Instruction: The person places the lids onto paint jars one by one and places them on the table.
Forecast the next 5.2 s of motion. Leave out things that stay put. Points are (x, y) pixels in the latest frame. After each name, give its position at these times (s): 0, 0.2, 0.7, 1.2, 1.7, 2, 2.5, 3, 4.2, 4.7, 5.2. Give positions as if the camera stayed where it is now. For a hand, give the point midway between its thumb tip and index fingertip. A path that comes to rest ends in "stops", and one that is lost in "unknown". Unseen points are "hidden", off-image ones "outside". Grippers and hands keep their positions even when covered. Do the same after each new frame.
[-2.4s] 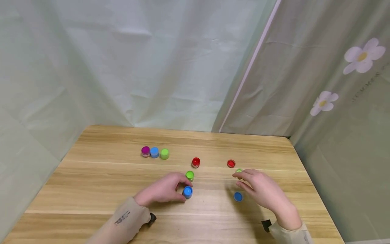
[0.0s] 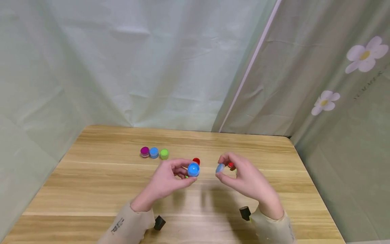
blue jar lid: (220, 168) (207, 163) (197, 166) (197, 169) (199, 170) (197, 171) (199, 171) (198, 171) stops
right hand: (212, 171) (202, 170) (188, 170) (188, 171) (188, 170) (186, 170) (186, 171) (189, 170) (190, 167) (190, 170) (189, 167)

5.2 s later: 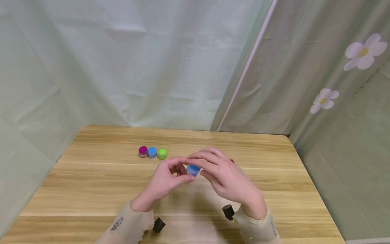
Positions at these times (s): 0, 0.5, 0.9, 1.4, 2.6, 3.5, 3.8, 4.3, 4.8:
blue paint jar: (193, 171) (194, 172) (193, 171) (193, 172) (192, 169) (171, 154) stops
blue jar lid: (194, 167) (196, 169) (194, 168) (195, 169) (193, 165) (172, 151) (170, 151) (174, 153) (172, 153)
left hand: (188, 171) (189, 174) (187, 171) (188, 173) (186, 170) (168, 154) (165, 153) (169, 157) (168, 155)
right hand: (186, 167) (186, 172) (187, 168) (185, 172) (182, 169) (202, 152) (208, 154) (221, 155) (221, 164)

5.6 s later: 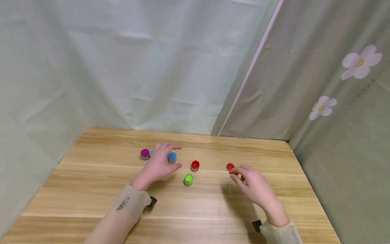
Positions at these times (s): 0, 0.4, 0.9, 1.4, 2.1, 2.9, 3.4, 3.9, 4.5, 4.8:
green paint jar: (188, 180) (188, 180) (190, 179) (189, 179) (192, 165) (192, 165) (192, 164) (195, 170) stops
green jar lid: (240, 176) (240, 176) (240, 176) (240, 176) (240, 176) (238, 174) (212, 160) (199, 164) (198, 168) (198, 168)
left hand: (175, 158) (182, 178) (186, 180) (186, 181) (189, 168) (189, 168) (190, 166) (194, 171) stops
right hand: (224, 176) (225, 174) (226, 173) (228, 172) (230, 175) (229, 174) (204, 162) (191, 168) (188, 170) (188, 170)

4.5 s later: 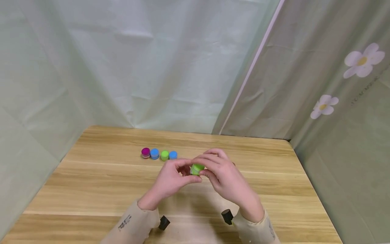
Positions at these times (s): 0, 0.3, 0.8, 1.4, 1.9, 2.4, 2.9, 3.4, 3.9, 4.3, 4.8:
green paint jar: (196, 170) (196, 170) (198, 170) (199, 170) (199, 173) (200, 171) (198, 171) (198, 171) (200, 175) (202, 175) (198, 175)
green jar lid: (198, 167) (199, 167) (199, 166) (201, 166) (201, 169) (203, 168) (201, 167) (200, 167) (203, 172) (205, 172) (200, 171)
right hand: (189, 169) (189, 168) (189, 169) (193, 160) (192, 170) (190, 168) (195, 163) (191, 169) (193, 176) (191, 175) (190, 171)

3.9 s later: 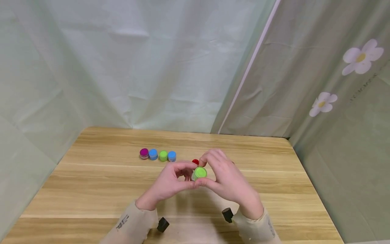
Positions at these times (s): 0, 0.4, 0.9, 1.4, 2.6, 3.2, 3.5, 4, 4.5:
green paint jar: (199, 176) (201, 176) (196, 175) (196, 176) (195, 171) (191, 164) (174, 152) (177, 157) (181, 155)
green jar lid: (200, 173) (203, 173) (198, 172) (197, 173) (197, 168) (192, 161) (174, 149) (177, 154) (182, 153)
left hand: (193, 177) (195, 178) (192, 175) (192, 177) (191, 172) (187, 163) (172, 152) (173, 156) (178, 156)
right hand: (191, 176) (189, 176) (188, 172) (189, 176) (187, 172) (187, 165) (196, 158) (205, 155) (205, 155)

